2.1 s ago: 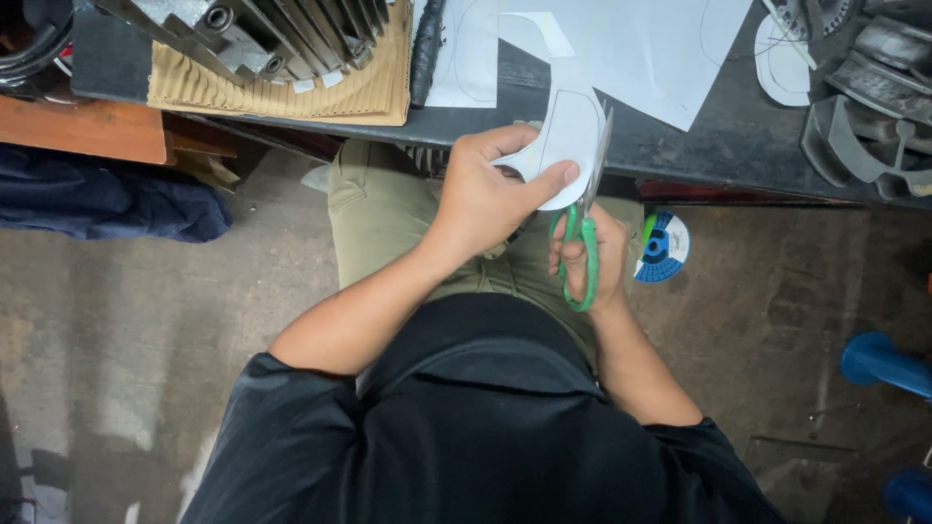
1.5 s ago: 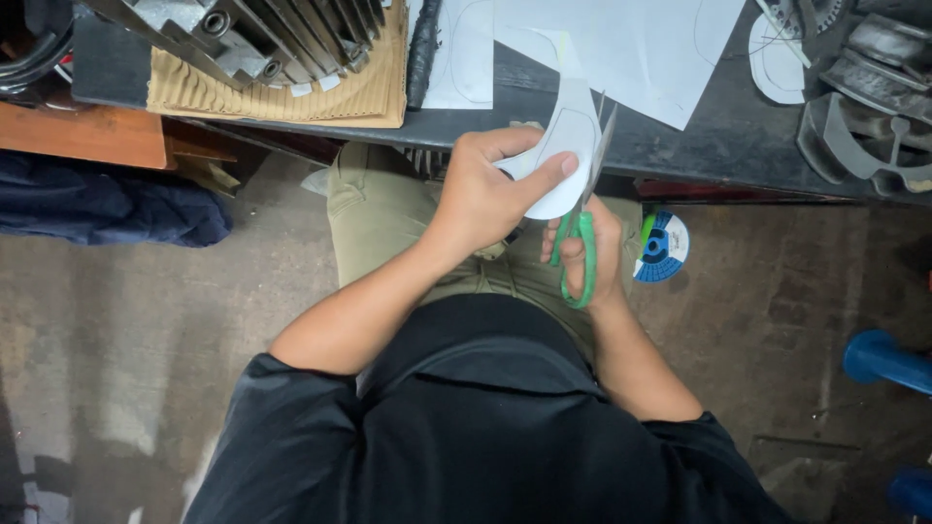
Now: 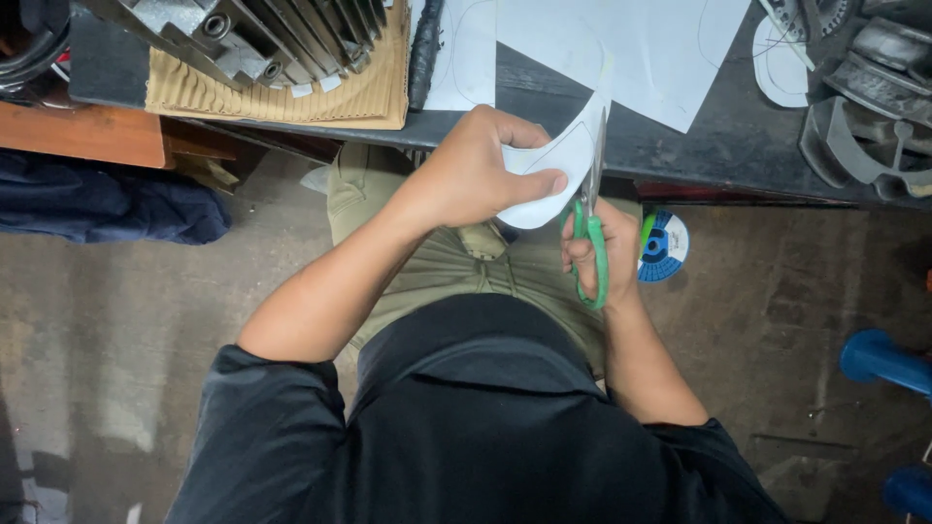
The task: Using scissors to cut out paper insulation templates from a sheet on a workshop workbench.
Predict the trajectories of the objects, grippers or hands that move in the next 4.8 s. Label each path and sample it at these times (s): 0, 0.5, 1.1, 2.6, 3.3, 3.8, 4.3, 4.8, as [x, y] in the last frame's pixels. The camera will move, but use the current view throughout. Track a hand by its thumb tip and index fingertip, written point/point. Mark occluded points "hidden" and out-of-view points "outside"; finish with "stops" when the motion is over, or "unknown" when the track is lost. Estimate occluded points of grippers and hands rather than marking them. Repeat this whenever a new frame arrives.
green-handled scissors: [590, 208] [581, 217] [576, 222] [582, 211] [579, 222] [575, 219] [578, 215] [583, 215]
half-oval white paper template: [549, 175] [535, 174] [534, 170] [538, 91] [556, 111] [555, 114] [573, 140] [576, 153]
left hand: [563, 172]/[557, 147] [540, 183]/[538, 179] [540, 182]/[541, 151] [540, 123]/[522, 135] [561, 142]/[550, 150] [559, 144]/[534, 165] [570, 145]/[568, 153] [557, 157]/[554, 175]
right hand: [571, 252]/[564, 243] [567, 255]/[564, 255] [561, 255]/[558, 264] [580, 271]/[552, 234] [575, 272]/[554, 248] [555, 249]/[554, 255] [564, 240]/[549, 247] [566, 233]/[552, 242]

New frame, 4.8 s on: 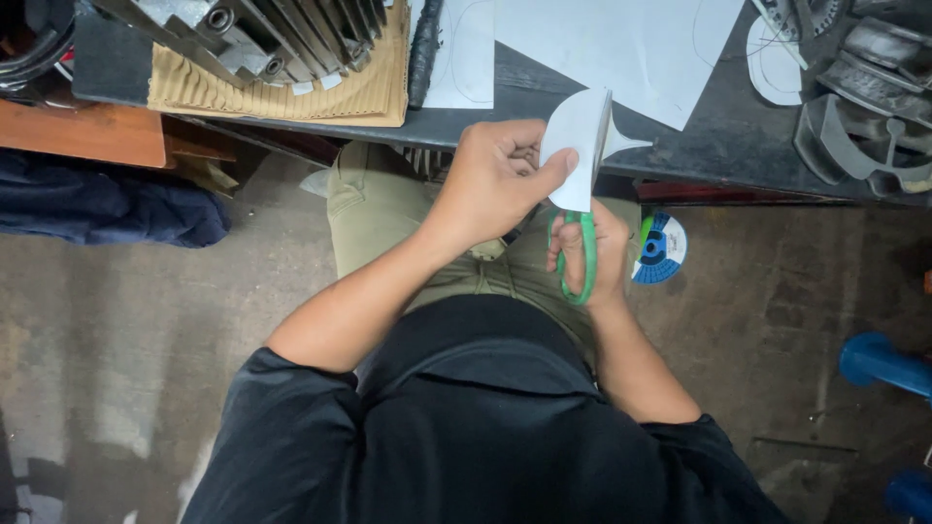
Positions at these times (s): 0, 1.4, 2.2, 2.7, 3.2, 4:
green-handled scissors: [581, 210] [567, 263] [583, 262] [593, 245] [496, 166] [580, 297]
half-oval white paper template: [574, 146] [733, 110] [771, 94] [762, 88] stops
white paper strip with traced outlines: [456, 54] [456, 54] [456, 54] [456, 54] [487, 100] [535, 158]
left hand: [555, 151]/[552, 170] [728, 78]/[729, 83] [749, 104]/[756, 92] [523, 169]/[466, 79] [468, 158]/[486, 112] [499, 187]/[493, 162]
right hand: [565, 227]/[551, 238] [550, 273]/[571, 285] [565, 272]/[583, 283] [565, 273]/[573, 259] [499, 180]/[509, 148] [562, 252]/[570, 267]

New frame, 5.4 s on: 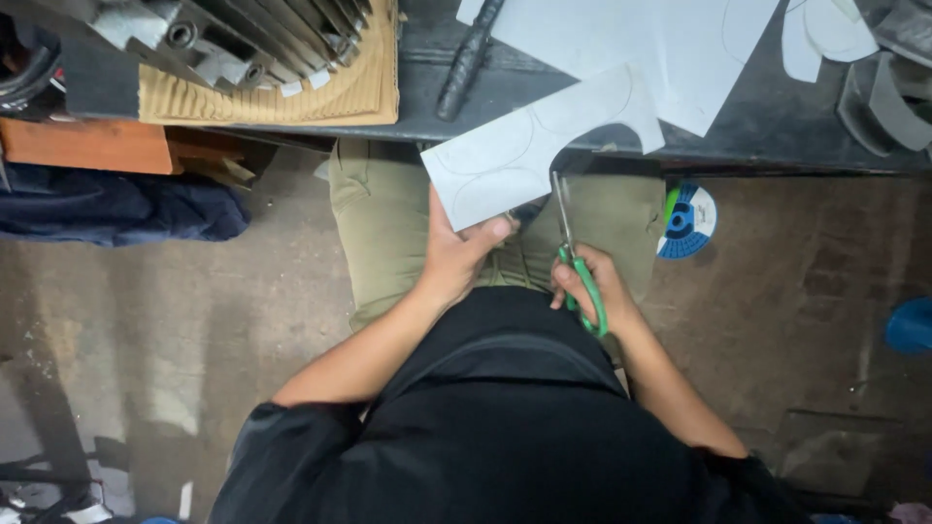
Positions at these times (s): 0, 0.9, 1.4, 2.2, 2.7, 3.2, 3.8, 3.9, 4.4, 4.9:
green-handled scissors: [571, 253] [565, 258] [557, 245] [556, 242] [560, 243] [568, 235] [575, 231] stops
white paper strip with traced outlines: [536, 143] [518, 132] [523, 133] [536, 135] [542, 138] [572, 149] [585, 143] stops
left hand: [510, 223]/[463, 164] [494, 179]/[485, 164] [521, 179]/[518, 176] [530, 185]/[513, 173] [545, 193]/[515, 173] [562, 203]/[520, 172] [551, 190]/[535, 177] [551, 188]/[540, 182] [548, 177]/[543, 164] [548, 188]/[545, 175]
right hand: [556, 264]/[553, 274] [548, 271]/[557, 286] [541, 255]/[548, 279] [545, 250]/[540, 268] [540, 255]/[546, 273] [558, 252]/[547, 251] [561, 253]/[560, 259] [561, 255]/[560, 261] [559, 251]/[560, 261] [566, 244]/[552, 249]

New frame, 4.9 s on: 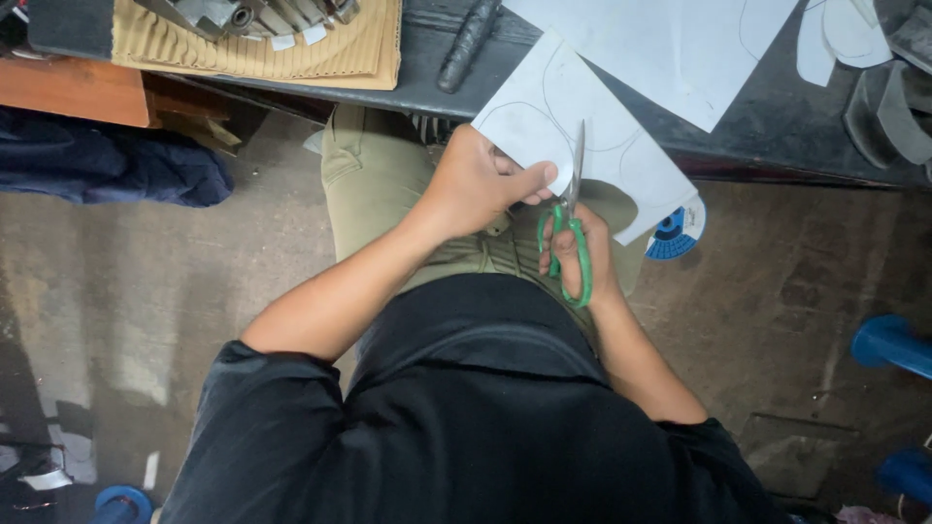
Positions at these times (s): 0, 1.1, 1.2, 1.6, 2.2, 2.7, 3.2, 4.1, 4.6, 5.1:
green-handled scissors: [568, 214] [563, 216] [563, 216] [561, 216] [546, 218] [600, 216] [629, 172] [635, 175] [630, 177] [626, 164]
white paper strip with traced outlines: [590, 134] [593, 145] [593, 145] [595, 148] [594, 132] [650, 103] [715, 62] [731, 69] [730, 70] [733, 62]
left hand: [548, 172]/[547, 159] [542, 143]/[544, 144] [542, 142]/[544, 143] [540, 144]/[540, 146] [542, 106]/[550, 117] [591, 98]/[548, 126] [638, 79]/[589, 131] [647, 90]/[584, 134] [646, 94]/[582, 134] [662, 46]/[606, 101]
right hand: [561, 232]/[545, 237] [543, 236]/[542, 241] [543, 234]/[539, 245] [547, 236]/[538, 246] [551, 248]/[526, 216] [609, 250]/[561, 245] [629, 216]/[582, 181] [634, 226]/[590, 190] [622, 220]/[587, 194] [617, 208]/[585, 193]

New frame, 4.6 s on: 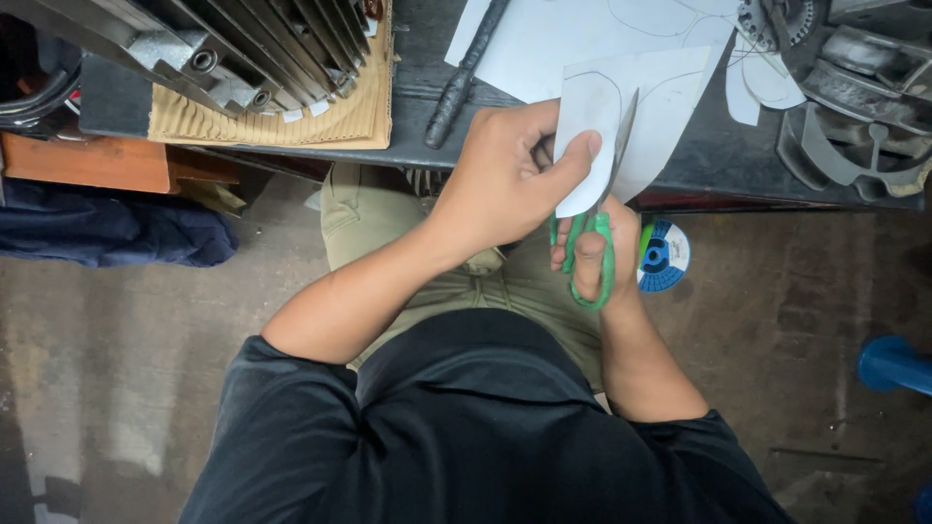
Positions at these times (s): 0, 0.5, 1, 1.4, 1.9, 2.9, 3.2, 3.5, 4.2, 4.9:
green-handled scissors: [594, 208] [590, 198] [590, 192] [594, 181] [599, 170] [662, 123] [665, 128] [669, 123] [673, 134] [688, 122]
white paper strip with traced outlines: [651, 116] [648, 110] [646, 110] [641, 119] [636, 119] [551, 124] [546, 134] [541, 144] [547, 140] [554, 117]
half-oval white paper template: hidden hidden hidden hidden hidden [648, 75] [659, 79] [661, 82] [661, 88] [661, 61]
left hand: [591, 138]/[543, 173] [595, 102]/[560, 146] [594, 104]/[563, 142] [589, 121]/[586, 147] [588, 102]/[583, 137] [680, 28]/[610, 67] [690, 34]/[607, 58] [693, 40]/[608, 62] [696, 44]/[609, 59] [708, 22]/[633, 17]
right hand: [588, 244]/[562, 227] [584, 234]/[560, 226] [583, 230]/[559, 219] [585, 216]/[562, 207] [586, 209]/[567, 209] [662, 184]/[608, 154] [670, 187]/[607, 158] [676, 188]/[611, 155] [674, 188]/[622, 170] [674, 163]/[645, 157]

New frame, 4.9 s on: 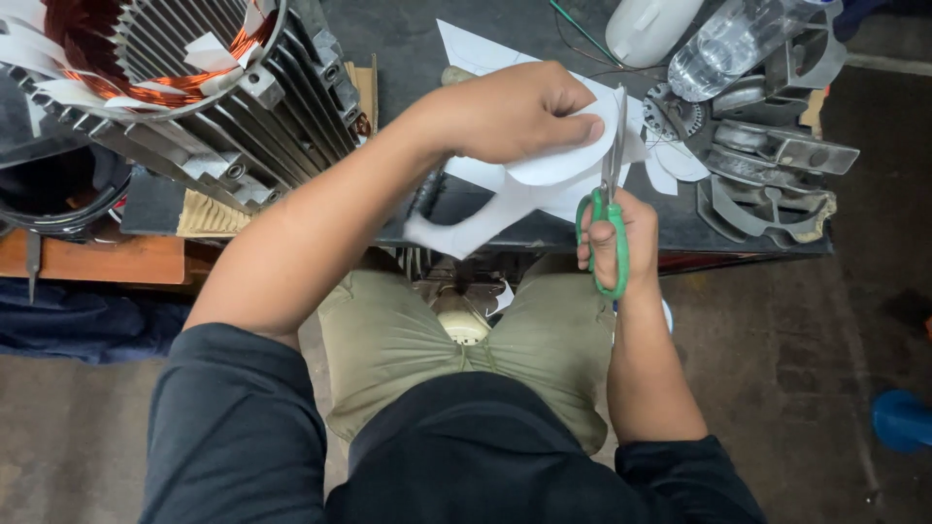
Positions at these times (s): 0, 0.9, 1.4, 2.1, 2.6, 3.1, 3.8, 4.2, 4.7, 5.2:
green-handled scissors: [609, 195] [604, 163] [600, 152] [704, 285] [671, 289] [617, 284] [628, 268] [571, 263] [616, 258] [617, 246]
white paper strip with traced outlines: [513, 201] [569, 205] [560, 185] [560, 185] [560, 185] [559, 197] [565, 249] [498, 244] [468, 221] [469, 225]
half-oval white paper template: [568, 153] [564, 91] [555, 64] [675, 163] stops
left hand: [598, 126]/[543, 126] [593, 88]/[558, 96] [575, 52]/[547, 53] [665, 177]/[665, 145] [669, 231]/[665, 182] [525, 255]/[539, 220] [485, 330]/[504, 310] [469, 319]/[452, 299] [459, 238]/[467, 242] [529, 258]/[521, 243]
right hand: [599, 226]/[585, 225] [582, 177]/[590, 196] [574, 156]/[598, 183] [674, 278]/[666, 305] [647, 285]/[640, 299] [584, 301]/[589, 280] [597, 261]/[583, 268] [525, 261]/[536, 268] [568, 259]/[577, 255] [555, 248]/[566, 252]

